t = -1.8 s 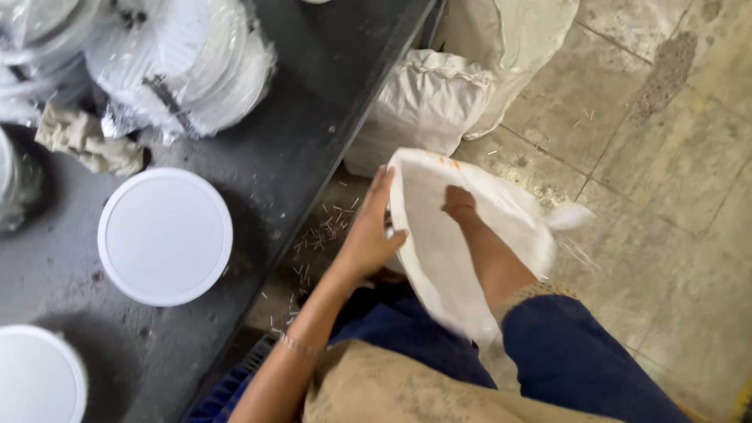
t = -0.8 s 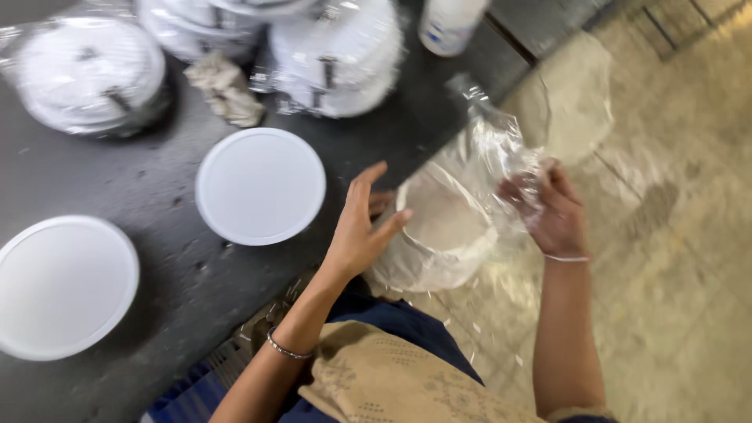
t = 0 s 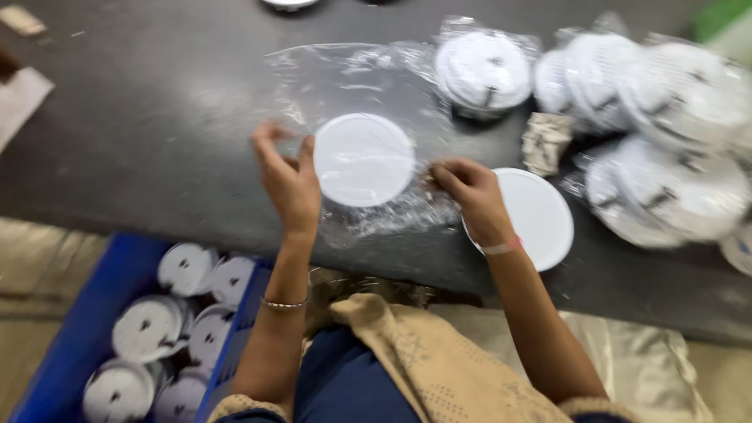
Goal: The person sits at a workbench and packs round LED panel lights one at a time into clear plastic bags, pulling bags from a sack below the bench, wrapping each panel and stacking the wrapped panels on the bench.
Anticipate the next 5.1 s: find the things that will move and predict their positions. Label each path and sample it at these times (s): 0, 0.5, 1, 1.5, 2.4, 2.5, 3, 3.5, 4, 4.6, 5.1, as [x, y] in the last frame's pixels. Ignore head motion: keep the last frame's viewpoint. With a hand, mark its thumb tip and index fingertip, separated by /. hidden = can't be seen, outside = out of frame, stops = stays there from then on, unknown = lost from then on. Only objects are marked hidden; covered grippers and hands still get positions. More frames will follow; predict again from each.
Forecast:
clear plastic bag: [358, 141] [252, 141] [256, 134] [250, 169] [289, 154] [311, 140] [369, 117] [360, 124] [321, 157] [315, 162] [355, 172]
round white LED panel: [363, 159] [363, 159] [362, 156] [399, 177] [345, 201] [354, 190] [373, 168] [382, 166] [333, 161] [303, 149] [336, 171]
left hand: [319, 133]/[284, 118] [300, 196]/[281, 185] [294, 172]/[289, 163] [307, 172]/[331, 133] [350, 203]/[383, 174] [335, 195]/[355, 168] [326, 189]/[323, 171] [338, 193]/[339, 192] [333, 231]/[335, 228] [315, 191]/[338, 164] [322, 175]/[324, 148]
right hand: [438, 172]/[429, 169] [347, 130]/[343, 125] [418, 182]/[393, 163] [462, 156]/[450, 160] [397, 179]/[387, 162] [408, 177]/[398, 162] [440, 165]/[431, 158] [432, 185]/[418, 180] [382, 176]/[369, 174] [366, 167]/[359, 160] [442, 138]/[436, 134]

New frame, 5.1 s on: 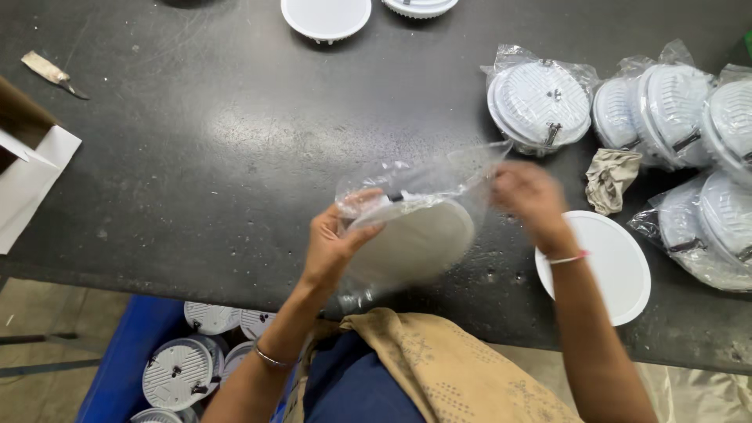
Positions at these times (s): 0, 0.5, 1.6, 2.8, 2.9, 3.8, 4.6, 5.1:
clear plastic bag: [411, 221] [423, 251] [430, 261] [442, 269] [442, 268] [450, 271] [559, 86] [562, 103]
round white LED panel: [411, 237] [412, 270] [412, 274] [430, 276] [429, 276] [438, 274] [559, 86] [561, 101]
left hand: [381, 229]/[380, 199] [406, 212]/[405, 207] [414, 210]/[421, 197] [450, 244]/[444, 230] [442, 240]/[435, 214] [425, 257]/[451, 239] [319, 223]/[316, 200] [450, 312]/[458, 295]
right hand: [502, 182]/[491, 174] [440, 242]/[420, 227] [442, 250]/[432, 238] [450, 235]/[440, 237] [448, 230]/[436, 236] [453, 236]/[440, 239] [573, 117]/[564, 106] [656, 276]/[627, 271]

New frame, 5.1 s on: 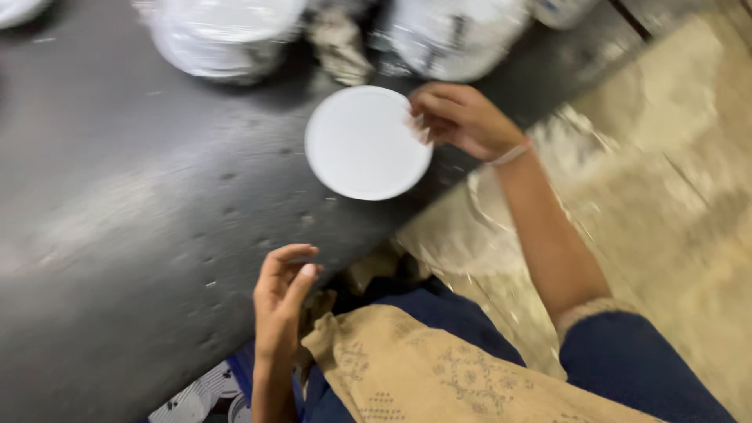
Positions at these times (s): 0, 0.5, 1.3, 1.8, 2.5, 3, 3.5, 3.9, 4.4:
white woven sack with orange print: [476, 223] [497, 230] [529, 314] [535, 291] [492, 217] [472, 225] stops
clear plastic bag: hidden hidden hidden hidden hidden [588, 143] [366, 162] [212, 194] [188, 186]
left hand: [311, 269]/[308, 248] [475, 239]/[472, 226] [535, 286]/[547, 230] [552, 288]/[560, 233] [495, 210]/[493, 152] [499, 186]/[453, 131] [252, 146]/[256, 141] [213, 219]/[149, 226] [246, 237]/[232, 230]
right hand: [430, 99]/[415, 110] [483, 284]/[468, 272] [520, 275]/[526, 266] [503, 254]/[520, 237] [497, 216]/[505, 211] [674, 156]/[688, 147] [450, 123]/[441, 89] [284, 155]/[291, 129] [264, 169]/[275, 151]

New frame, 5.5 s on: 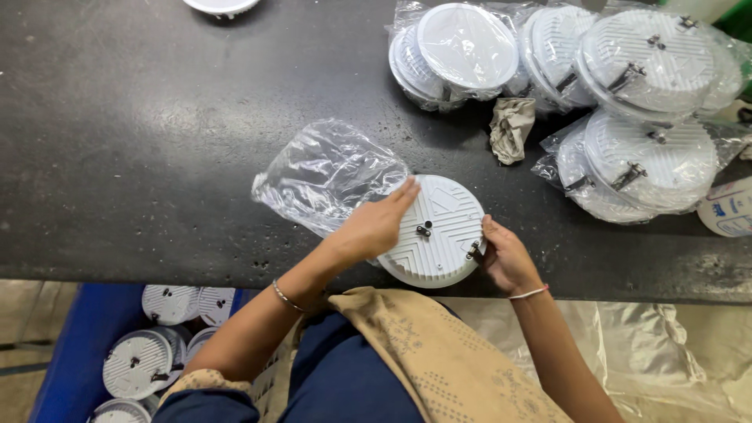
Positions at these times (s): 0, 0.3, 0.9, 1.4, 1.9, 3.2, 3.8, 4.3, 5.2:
round white LED panel: [429, 230] [407, 231] [387, 226] [354, 195] [345, 189] [382, 240] [383, 243] [381, 234] [479, 42]
clear plastic bag: [331, 179] [314, 181] [342, 196] [365, 207] [356, 204] [393, 225] [384, 233] [386, 229] [480, 42]
left hand: [385, 223]/[413, 181] [388, 232]/[406, 185] [419, 235]/[441, 197] [344, 277]/[369, 226] [363, 226]/[361, 220] [416, 238]/[386, 191] [387, 208]/[381, 186] [355, 215]/[380, 201] [243, 105]/[225, 90]
right hand: [487, 218]/[470, 221] [460, 224]/[443, 221] [446, 223]/[434, 216] [412, 201]/[404, 192] [420, 215]/[407, 215] [397, 197]/[382, 187] [396, 197]/[387, 194] [397, 222]/[398, 207] [485, 101]/[491, 70]

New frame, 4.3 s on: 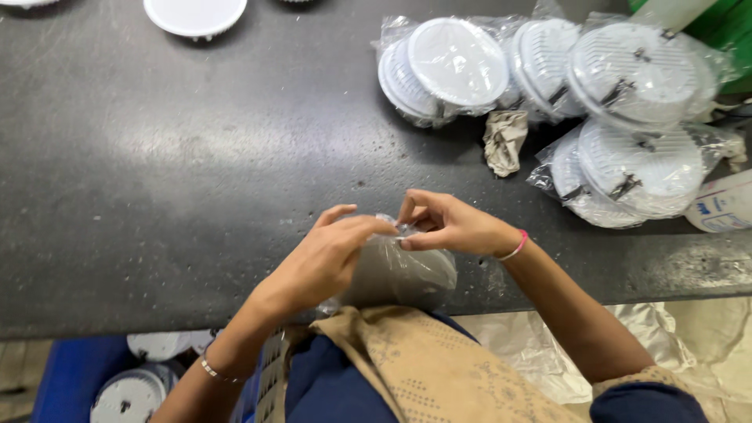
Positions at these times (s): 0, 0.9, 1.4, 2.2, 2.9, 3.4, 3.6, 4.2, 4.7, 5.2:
white woven sack with orange print: [529, 347] [529, 347] [529, 347] [529, 347] [529, 347] [529, 347] [529, 347] [529, 347] [525, 344] [511, 410]
round white LED panel: [394, 264] [466, 56] [459, 60] stops
clear plastic bag: [397, 258] [466, 56] [459, 61] stops
round white LED panel: [195, 11] [195, 11] outside [247, 218] [238, 181] [266, 213] [265, 220] [237, 202] [251, 198] [251, 198]
round white LED panel: hidden outside outside outside [379, 168] [475, 215] [533, 187] [476, 219] stops
round white LED panel: hidden outside outside outside [356, 173] [366, 192] stops
left hand: [362, 244]/[386, 227] [227, 130]/[207, 115] [194, 22]/outside [227, 259]/[193, 247] [224, 228]/[185, 202] [252, 265]/[212, 239] [254, 276]/[213, 247] [218, 259]/[174, 238] [433, 324]/[442, 307] [479, 373]/[509, 356]
right hand: [404, 247]/[402, 230] [475, 114]/[479, 83] [371, 152]/[367, 126] outside [434, 182]/[424, 170] [542, 222]/[534, 217] [585, 223]/[587, 205] [470, 317]/[462, 297] [520, 359]/[547, 336] outside

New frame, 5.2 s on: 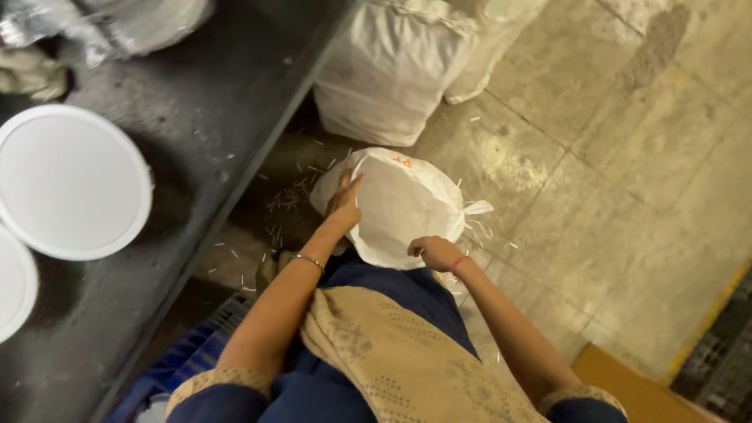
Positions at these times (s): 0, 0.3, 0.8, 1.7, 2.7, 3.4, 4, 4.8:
white woven sack with orange print: [397, 209] [429, 221] [479, 224] [357, 214] hidden hidden hidden hidden
clear plastic bag: hidden hidden hidden [263, 170] outside outside outside outside
left hand: [361, 207]/[370, 169] [416, 229]/[425, 175] [396, 234]/[393, 156] [106, 141]/[135, 138] outside outside outside outside
right hand: [420, 248]/[404, 249] [433, 213]/[429, 208] [441, 163]/[442, 165] [310, 100]/[299, 85] outside outside [1, 351]/outside outside

